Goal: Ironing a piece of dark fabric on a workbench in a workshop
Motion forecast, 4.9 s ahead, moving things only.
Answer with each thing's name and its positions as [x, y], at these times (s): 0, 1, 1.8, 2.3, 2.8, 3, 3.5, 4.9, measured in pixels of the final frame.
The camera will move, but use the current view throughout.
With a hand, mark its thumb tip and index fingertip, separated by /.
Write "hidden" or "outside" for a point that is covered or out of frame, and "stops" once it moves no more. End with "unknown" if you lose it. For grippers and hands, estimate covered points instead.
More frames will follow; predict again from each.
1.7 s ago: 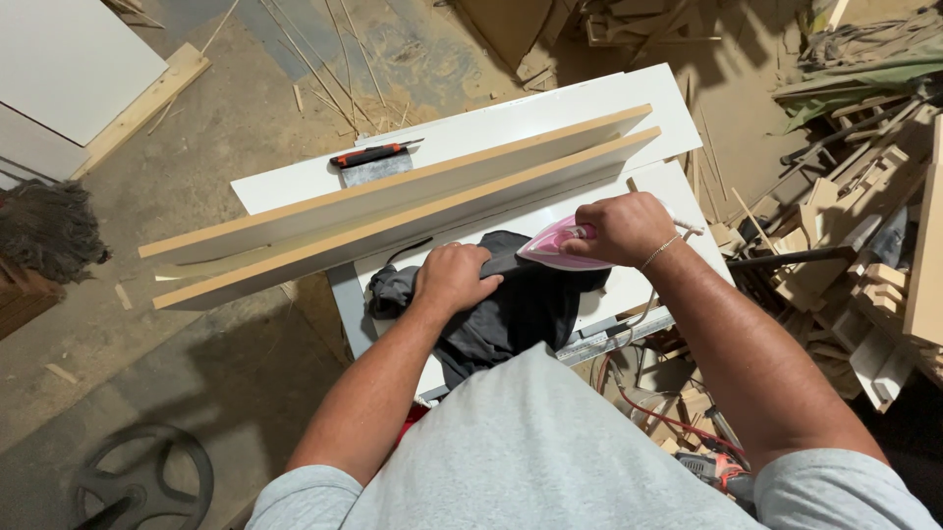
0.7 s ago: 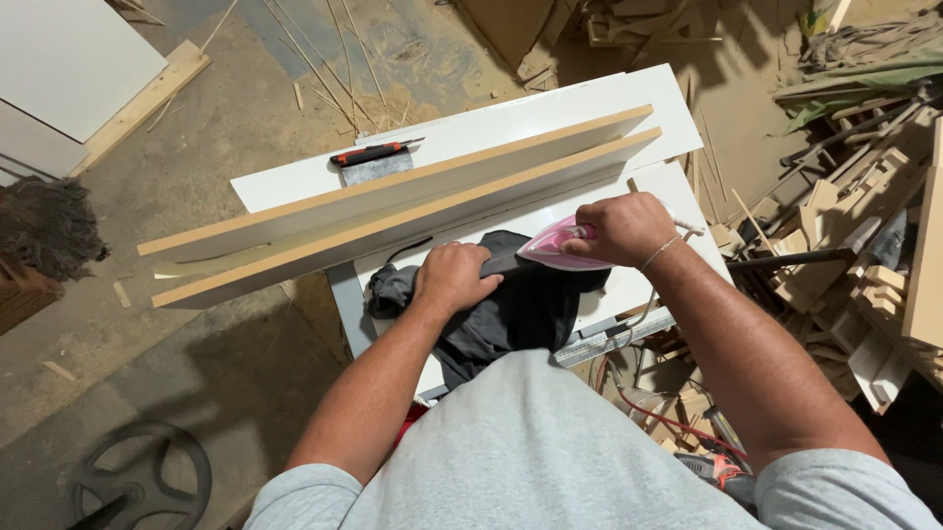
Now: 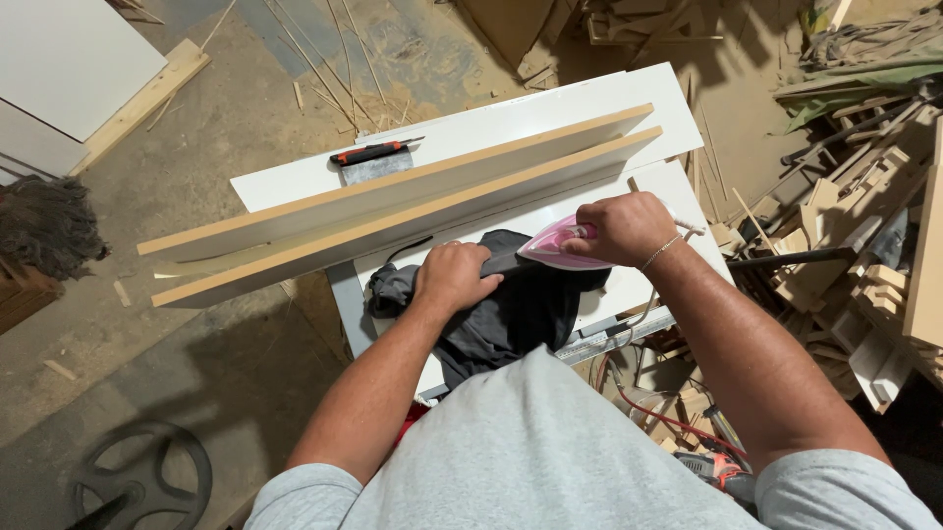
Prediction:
pink and white clothes iron: [572, 246] [572, 245] [573, 244] [560, 251] [543, 255] [534, 258] [532, 257] [487, 270]
dark fabric: [504, 314] [505, 313] [505, 313] [504, 316] [499, 316] [499, 316] [494, 315] [485, 322]
small board with dark gray edge: [507, 262] [508, 261] [508, 261] [496, 266] [474, 270] [474, 270] [463, 275] [429, 294]
left hand: [497, 280]/[486, 261] [497, 281]/[486, 262] [498, 281]/[488, 259] [514, 290]/[491, 221] [500, 268]/[480, 204] [473, 241]/[466, 225] [449, 291]/[439, 272] [434, 303]/[439, 281]
right hand: [567, 247]/[589, 227] [569, 246]/[590, 228] [568, 246]/[591, 229] [556, 253]/[577, 236] [530, 258]/[554, 241] [525, 259]/[548, 243] [527, 261]/[550, 244] [474, 280]/[504, 260]

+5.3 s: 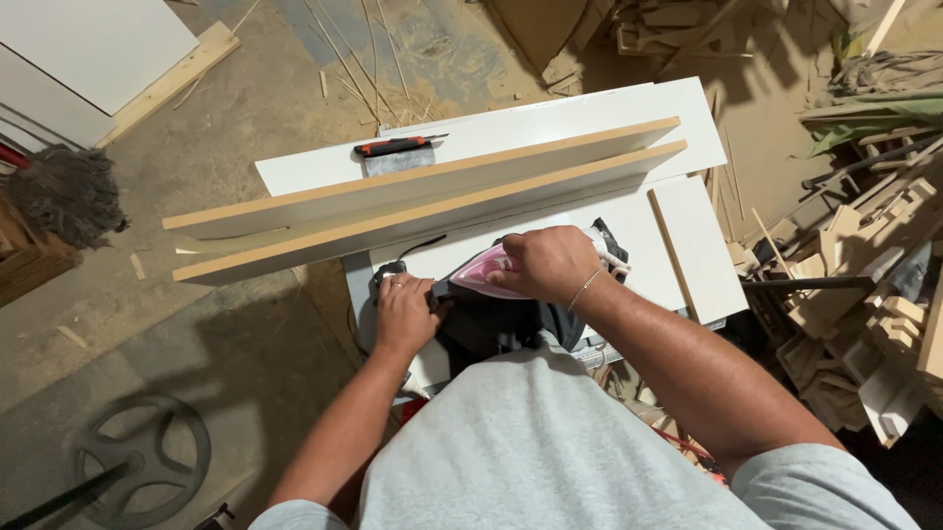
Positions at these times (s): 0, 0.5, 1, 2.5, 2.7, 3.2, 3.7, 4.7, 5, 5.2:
pink and white clothes iron: [505, 271] [504, 272] [483, 277] [468, 281] stops
small board with dark gray edge: [443, 289] [443, 290] hidden [586, 254] stops
left hand: [431, 314]/[432, 287] [448, 302]/[443, 284] stops
right hand: [491, 277]/[520, 261] [493, 281]/[518, 260] [469, 290]/[494, 265] [451, 294]/[476, 267] stops

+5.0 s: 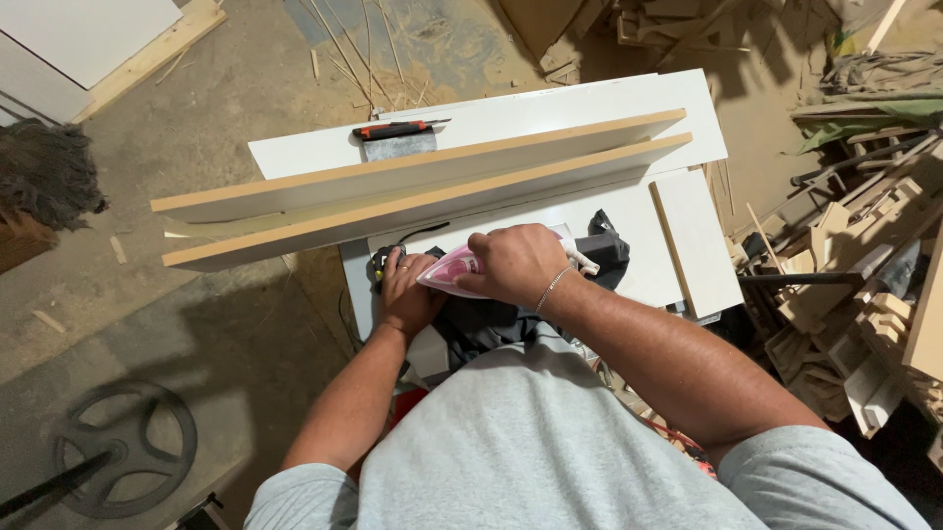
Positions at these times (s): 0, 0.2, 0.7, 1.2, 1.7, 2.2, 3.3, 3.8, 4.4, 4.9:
left hand: [450, 286]/[437, 269] [449, 287]/[436, 268] [449, 288]/[436, 269] [450, 292]/[437, 270] [429, 339]/[404, 315] [437, 327]/[419, 314] [448, 290]/[443, 275] stops

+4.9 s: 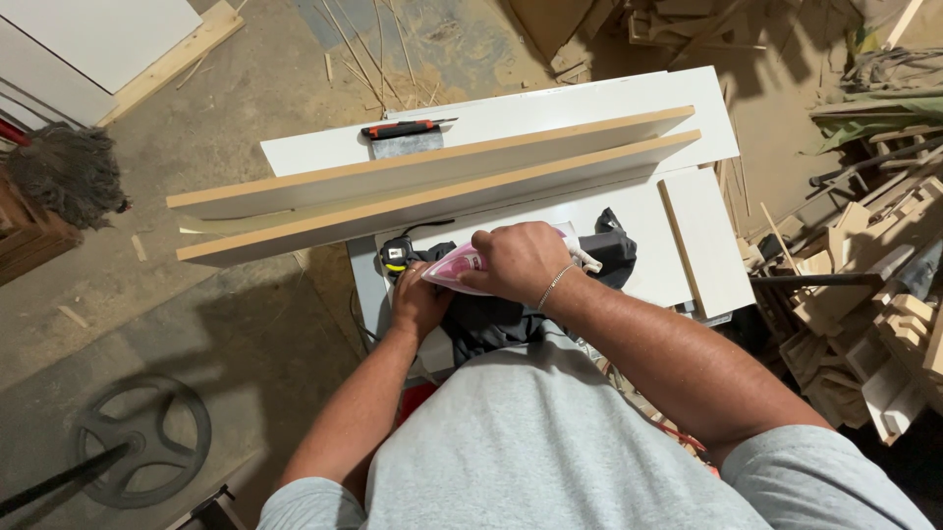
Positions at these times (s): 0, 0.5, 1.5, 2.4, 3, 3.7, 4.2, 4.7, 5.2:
pink and white clothes iron: [479, 266] [480, 266] [525, 262] [568, 250] stops
dark fabric: [495, 317] [496, 316] [512, 314] [536, 305] [538, 304] [535, 303] [532, 303] [527, 299] [525, 298]
small board with dark gray edge: [597, 241] [596, 243] [457, 276] [511, 262] [511, 260] [509, 259] [508, 260] [496, 262] [494, 264]
left hand: [451, 284]/[443, 273] [451, 284]/[443, 275] [454, 282]/[451, 273] [517, 290]/[502, 215] [504, 288]/[489, 218] [500, 282]/[490, 219] [503, 286]/[488, 224] [474, 288]/[449, 252] [463, 295]/[450, 274]
right hand: [461, 279]/[489, 254] [460, 279]/[488, 254] [509, 273]/[537, 256] [564, 256]/[584, 234] stops

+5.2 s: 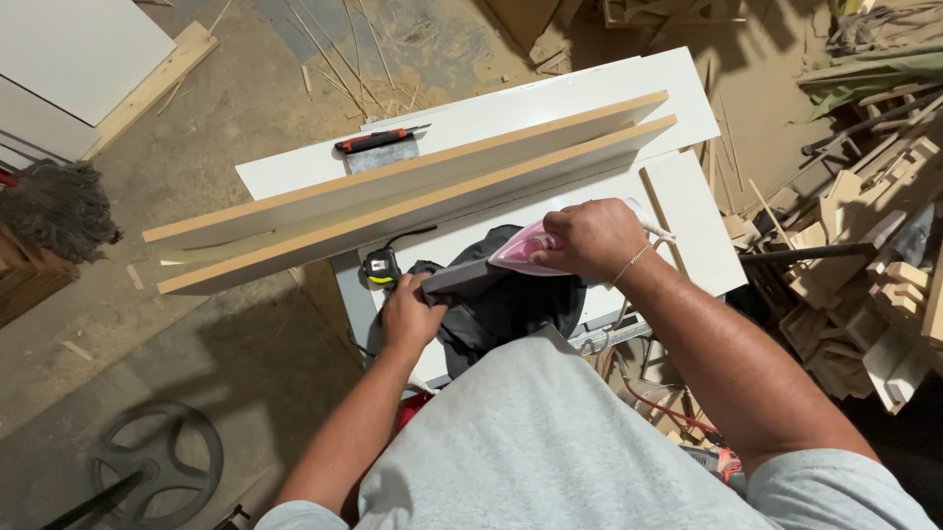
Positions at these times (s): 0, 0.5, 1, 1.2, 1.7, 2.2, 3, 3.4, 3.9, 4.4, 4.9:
pink and white clothes iron: [542, 249] [542, 250] [552, 245] [563, 243] stops
right hand: [538, 258]/[561, 237] [540, 258]/[563, 238] [546, 253]/[575, 236] [558, 248]/[590, 234] [560, 249]/[582, 229] stops

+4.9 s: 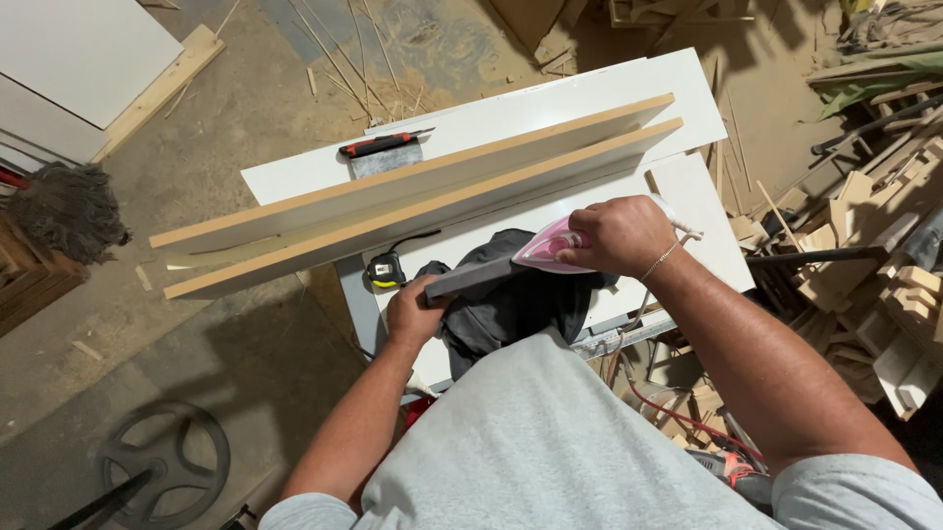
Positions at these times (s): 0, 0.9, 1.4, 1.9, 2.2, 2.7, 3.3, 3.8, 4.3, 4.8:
pink and white clothes iron: [567, 247] [567, 248] [568, 248] [568, 248] [568, 248] [567, 249] [567, 249] [567, 249] [567, 249] [548, 255]
right hand: [565, 256]/[586, 234] [564, 256]/[587, 234] [564, 256]/[586, 234] [564, 255]/[586, 233] [564, 257]/[585, 234] [564, 256]/[586, 233] [564, 255]/[586, 234] [564, 256]/[587, 234] [564, 256]/[585, 234] [542, 267]/[565, 244]

